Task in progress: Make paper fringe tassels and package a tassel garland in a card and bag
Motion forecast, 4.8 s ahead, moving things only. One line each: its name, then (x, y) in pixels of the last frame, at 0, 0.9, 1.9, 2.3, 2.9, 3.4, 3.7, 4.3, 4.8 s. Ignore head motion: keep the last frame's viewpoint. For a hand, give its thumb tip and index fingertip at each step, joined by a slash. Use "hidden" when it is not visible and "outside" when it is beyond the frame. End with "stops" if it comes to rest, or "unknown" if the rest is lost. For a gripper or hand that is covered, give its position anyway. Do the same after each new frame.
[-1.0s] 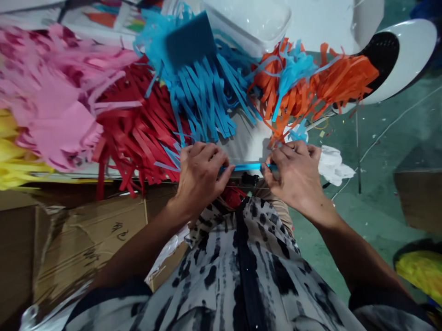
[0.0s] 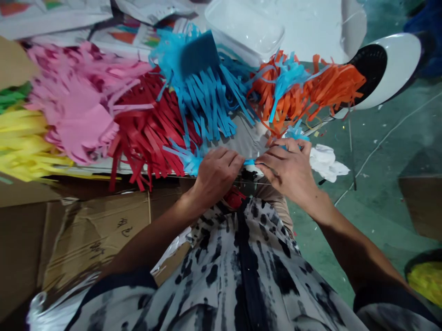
blue paper fringe tassel: (249, 163) (246, 159) (239, 183) (243, 190) (233, 194) (222, 177) (216, 172) (207, 170) (217, 175)
left hand: (241, 163)/(240, 164) (236, 160)/(239, 155) (233, 194)/(241, 186) (244, 195)/(242, 188) (237, 186)/(233, 185) (227, 155)/(221, 157) (219, 155)/(216, 149) (206, 142)/(208, 145) (238, 163)/(238, 164)
right hand: (259, 163)/(257, 164) (257, 157)/(255, 154) (253, 183)/(244, 182) (258, 184)/(245, 196) (238, 176)/(226, 177) (242, 71)/(237, 80) (255, 46)/(259, 46) (225, 64)/(226, 75) (239, 158)/(238, 156)

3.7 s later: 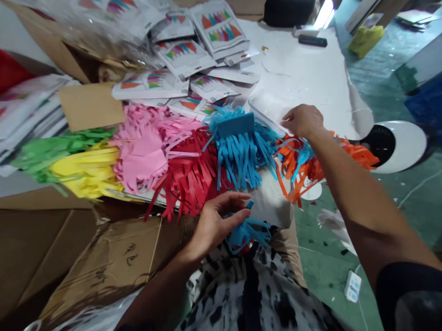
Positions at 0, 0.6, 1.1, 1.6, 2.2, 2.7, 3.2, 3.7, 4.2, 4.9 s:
blue paper fringe tassel: (247, 228) (242, 227) (255, 239) (263, 247) (267, 249) (272, 249) (273, 253) (277, 255) (281, 258) (276, 248)
left hand: (253, 213)/(248, 204) (246, 203)/(244, 202) (274, 232)/(273, 230) (287, 243)/(285, 238) (294, 246)/(296, 248) (292, 242)/(294, 246) (293, 248)/(297, 251) (302, 253)/(304, 256) (302, 254)/(305, 260) (303, 252)/(297, 248)
right hand: (283, 121)/(286, 121) (272, 154)/(270, 158) (277, 229)/(275, 225) (297, 237)/(295, 236) (301, 243)/(300, 240) (303, 244)/(302, 242) (302, 251)/(303, 250) (307, 252)/(306, 246) (308, 256)/(306, 252) (313, 249)/(309, 247)

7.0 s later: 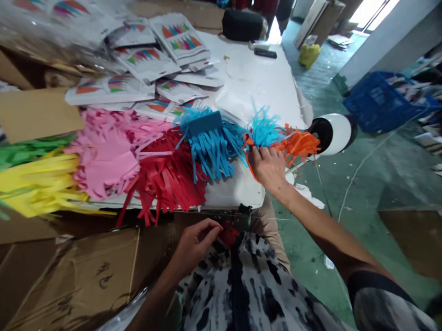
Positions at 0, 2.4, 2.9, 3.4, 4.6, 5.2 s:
red fringed paper sheet: hidden hidden hidden (174, 175) (163, 175) (53, 51)
left hand: (220, 229)/(222, 234) (259, 275)/(259, 276) (152, 192)/(160, 192) (151, 162)/(158, 156) (142, 164)/(142, 159) outside/(57, 136)

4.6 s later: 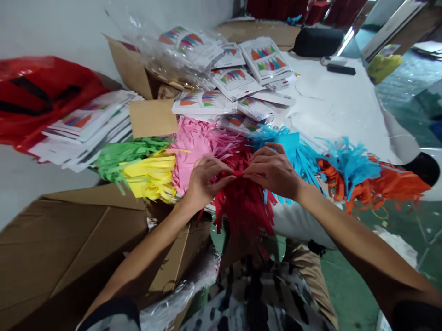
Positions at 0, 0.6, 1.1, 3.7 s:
red fringed paper sheet: (242, 188) (273, 99) (328, 230) outside
left hand: (235, 178)/(234, 173) (188, 150)/(203, 151) (379, 304)/(340, 252) outside
right hand: (245, 172)/(244, 175) (342, 55)/(324, 66) (406, 294)/(399, 291) (403, 299)/(389, 294)

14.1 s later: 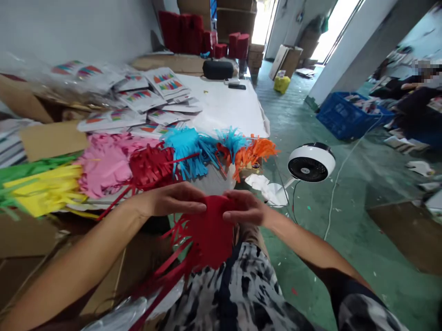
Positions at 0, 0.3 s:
red fringed paper sheet: (209, 230) (212, 187)
left hand: (205, 216)/(207, 218) (199, 182)/(202, 179)
right hand: (225, 219)/(222, 211) (224, 173)/(228, 173)

